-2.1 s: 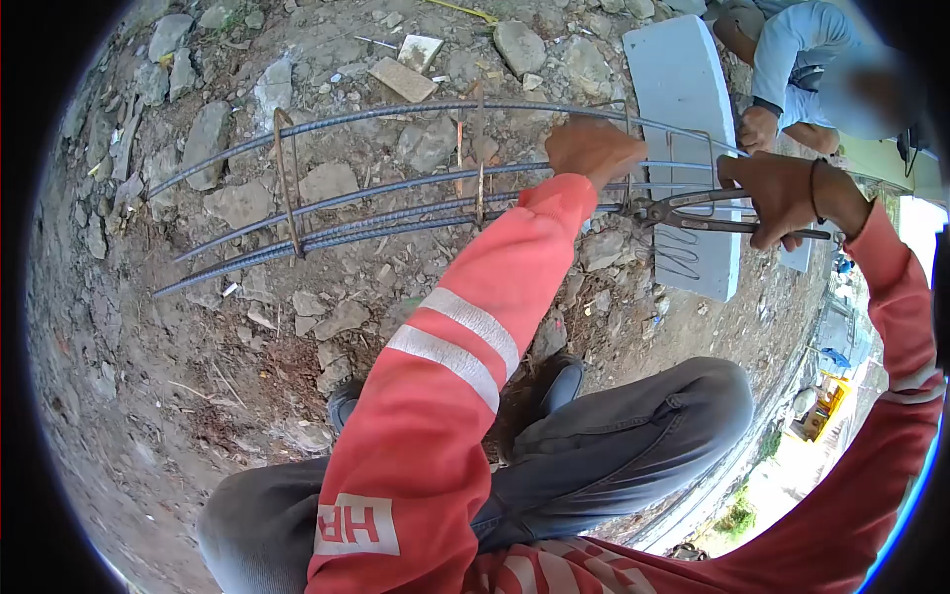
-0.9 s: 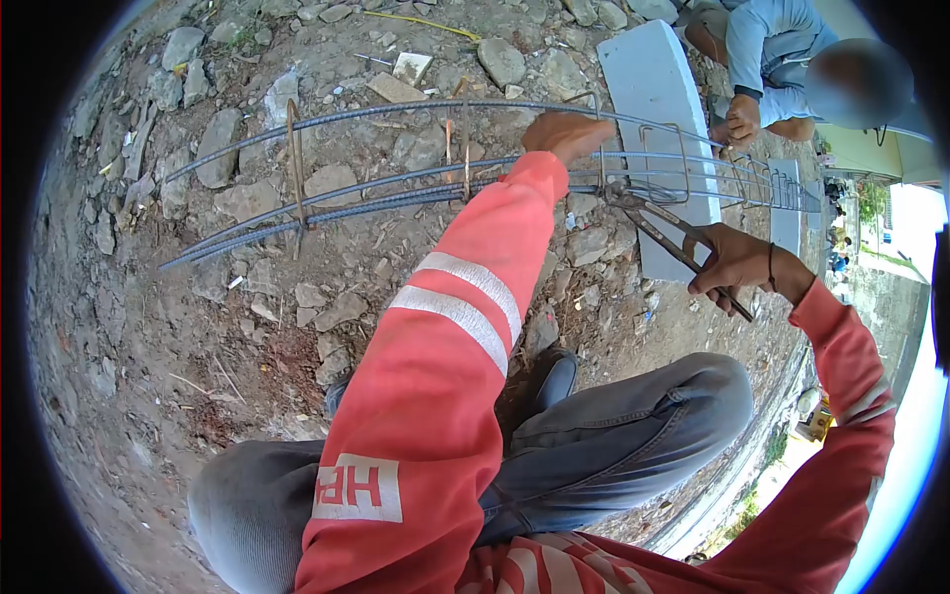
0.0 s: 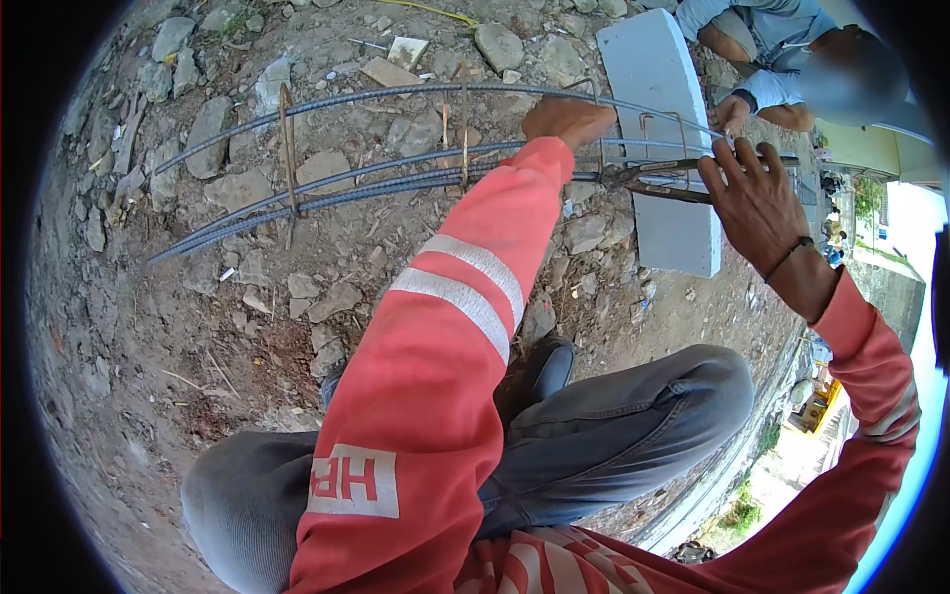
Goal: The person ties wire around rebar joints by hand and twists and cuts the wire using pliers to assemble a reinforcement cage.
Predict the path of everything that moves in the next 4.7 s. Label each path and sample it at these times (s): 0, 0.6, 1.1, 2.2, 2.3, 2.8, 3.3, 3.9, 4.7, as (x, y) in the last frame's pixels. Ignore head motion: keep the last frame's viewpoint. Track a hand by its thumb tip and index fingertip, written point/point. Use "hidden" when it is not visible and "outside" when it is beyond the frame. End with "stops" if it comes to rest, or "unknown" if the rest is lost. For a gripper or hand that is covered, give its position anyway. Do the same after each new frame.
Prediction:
long steel tying pliers: (671, 180) (650, 139) (656, 224) (611, 234) (598, 231) (611, 240) (670, 172) (670, 158) (665, 146)
thin looped tie wire: (641, 172) (637, 204) (634, 225) hidden hidden hidden (639, 208) (643, 193) (634, 139)
right hand: (724, 183)/(715, 163) (691, 98)/(685, 87) (678, 260)/(687, 249) (605, 274)/(617, 274) (584, 266)/(595, 272) (608, 281)/(627, 261) (732, 197)/(712, 164) (742, 144)/(700, 111) (737, 128)/(716, 105)

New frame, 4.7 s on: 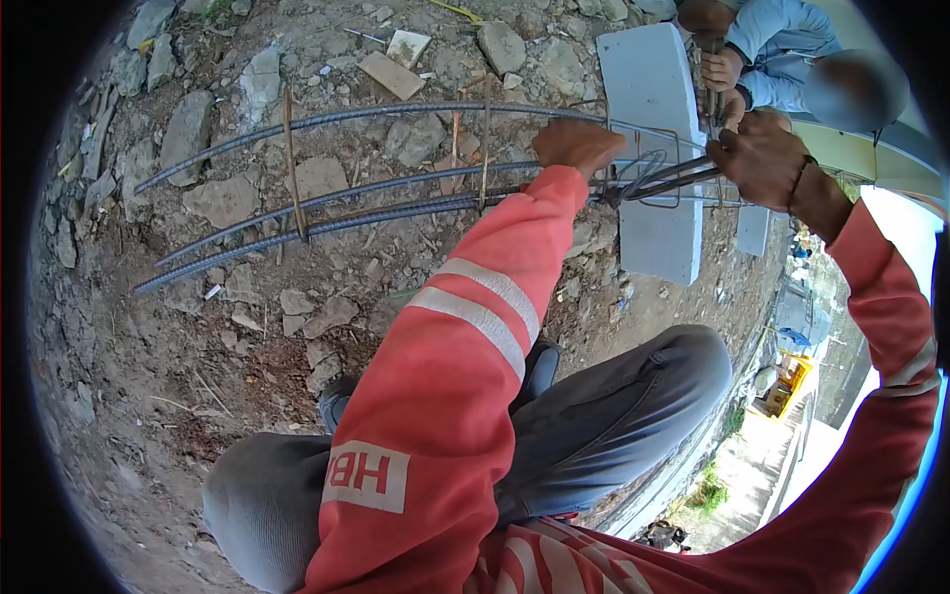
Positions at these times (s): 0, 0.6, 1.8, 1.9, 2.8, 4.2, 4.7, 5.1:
long steel tying pliers: (671, 177) (661, 249) (675, 254) (671, 249) (756, 339) hidden (610, 317) (610, 317)
thin looped tie wire: (641, 166) (635, 228) hidden hidden (729, 330) (674, 256) (657, 264) (646, 256)
left hand: (605, 147)/(589, 149) (610, 144)/(588, 149) (610, 126)/(585, 137) (609, 126)/(585, 138) (750, 317)/(737, 312) (691, 220)/(686, 225) (665, 250)/(649, 261) (658, 236)/(650, 254)
right hand: (741, 170)/(725, 145) (684, 320)/(701, 299) (681, 285)/(708, 271) (675, 285)/(700, 277) (736, 377)/(732, 357) (639, 275)/(629, 285) (664, 296)/(686, 277) (661, 324)/(681, 303)

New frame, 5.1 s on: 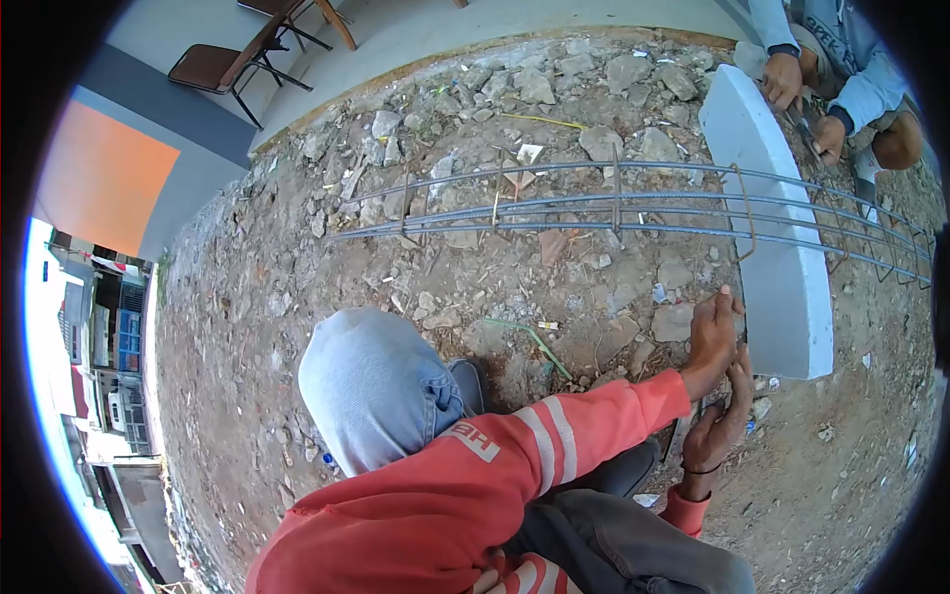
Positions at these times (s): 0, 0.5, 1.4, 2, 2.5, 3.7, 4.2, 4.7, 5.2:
long steel tying pliers: (675, 428) (675, 428) (675, 428) (675, 428) (675, 428) (675, 428) (675, 428) (700, 382) (743, 449)
thin looped tie wire: (715, 313) (711, 310) (741, 335) (729, 318) (730, 326) (731, 336) (725, 326) (739, 323) (741, 396)
left hand: (722, 281)/(730, 316) (697, 289)/(710, 313) (731, 276)/(727, 305) (738, 260)/(740, 287) (744, 280)/(747, 281) (743, 317)/(742, 311) (723, 296)/(724, 298) (744, 312)/(747, 310) (746, 383)/(748, 384)
right hand: (724, 404)/(736, 361) (745, 366)/(729, 338) (784, 341)/(769, 349) (731, 346)/(715, 347) (728, 352)/(717, 351) (724, 351)/(723, 353) (734, 351)/(732, 358) (675, 404)/(711, 396) (723, 472)/(740, 471)

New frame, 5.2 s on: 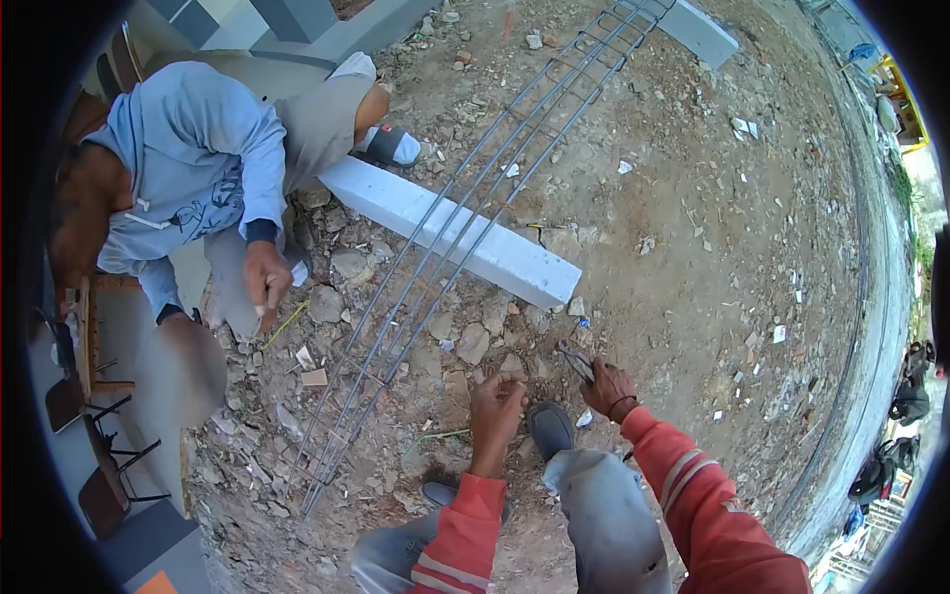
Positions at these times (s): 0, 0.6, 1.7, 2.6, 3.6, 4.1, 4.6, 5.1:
long steel tying pliers: (580, 365) (775, 338) (659, 140) (655, 132) stops
thin looped tie wire: (522, 391) (653, 235) (593, 96) (598, 102) (605, 96) (592, 83) stops
left hand: (517, 384)/(520, 378) (667, 211)/(667, 218) (594, 82)/(589, 93) (593, 90)/(582, 92) (600, 85)/(590, 89) stops
right hand: (585, 387)/(597, 369) (778, 351)/(784, 340) (674, 144)/(666, 133) (607, 125)/(606, 135) (614, 101)/(610, 105) (587, 78)/(584, 73) (605, 69)/(592, 64) (601, 81)/(596, 81)

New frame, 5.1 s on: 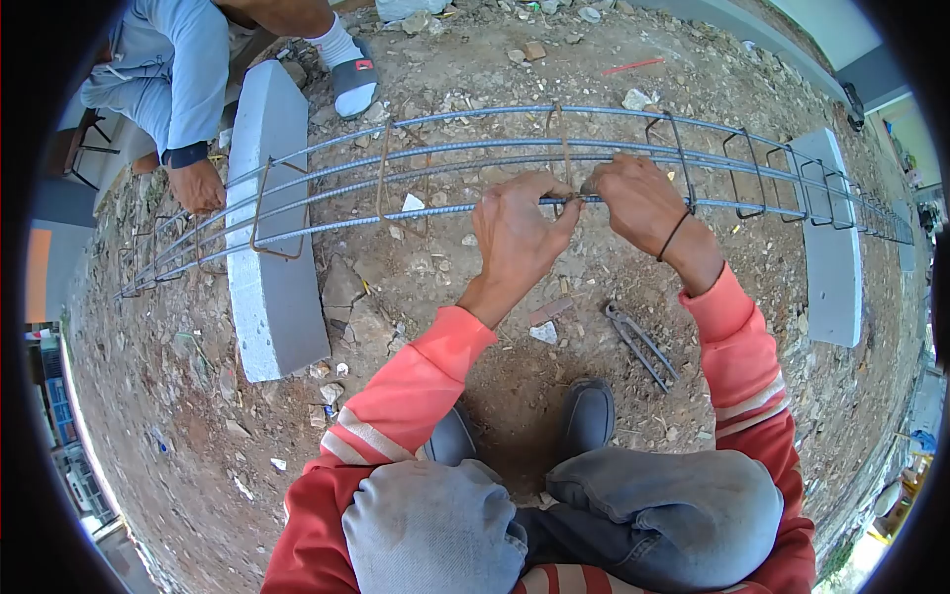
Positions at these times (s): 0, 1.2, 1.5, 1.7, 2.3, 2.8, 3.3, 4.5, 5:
long steel tying pliers: (637, 343) (637, 343) (637, 343) (637, 343) (637, 343) (637, 343) (637, 343) (634, 268) (590, 253)
thin looped tie wire: (580, 196) (576, 235) (572, 234) (568, 233) (593, 210) (573, 260) (554, 280) (565, 272) (540, 262)
left hand: (577, 206)/(562, 196) (558, 224)/(572, 211) (558, 210)/(572, 202) (568, 211)/(576, 201) (574, 230)/(568, 206) (578, 185)/(533, 181) (607, 179)/(578, 184) (590, 171)/(578, 177) (587, 173)/(573, 192)
right hand: (605, 198)/(601, 192) (580, 264)/(588, 261) (573, 259)/(581, 256) (567, 262)/(578, 258) (616, 210)/(617, 227) (587, 222)/(597, 208) (596, 231)/(576, 241) (652, 289)/(644, 274) (577, 273)/(593, 281)

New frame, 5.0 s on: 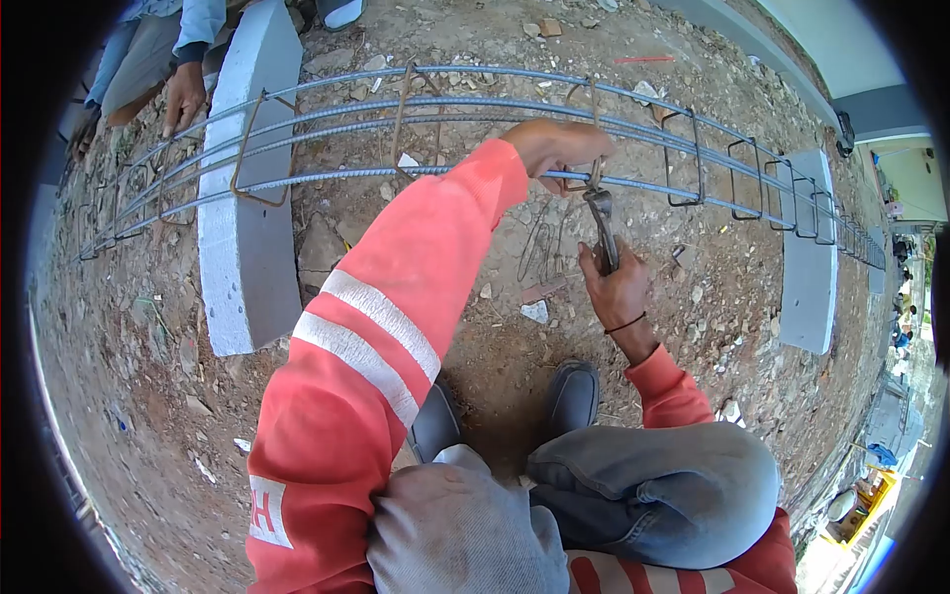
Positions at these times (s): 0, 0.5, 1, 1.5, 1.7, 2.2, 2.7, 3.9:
long steel tying pliers: (604, 235) (626, 263) (633, 255) (632, 146) (621, 153) (594, 246) (617, 261) (605, 258)
thin looped tie wire: (546, 238) (573, 208) hidden hidden hidden hidden (542, 227) (627, 208)
left hand: (613, 154)/(592, 171) (619, 154)/(589, 155) (627, 146)/(596, 156) (623, 139)/(604, 149) (620, 141)/(604, 151) (610, 145)/(595, 160) stops
right hand: (584, 253)/(599, 263) (614, 303)/(589, 295) (642, 300)/(655, 270) (722, 195)/(703, 153) (718, 209)/(703, 165) (576, 279)/(602, 279) (587, 321)/(583, 294) (582, 319)/(572, 304)

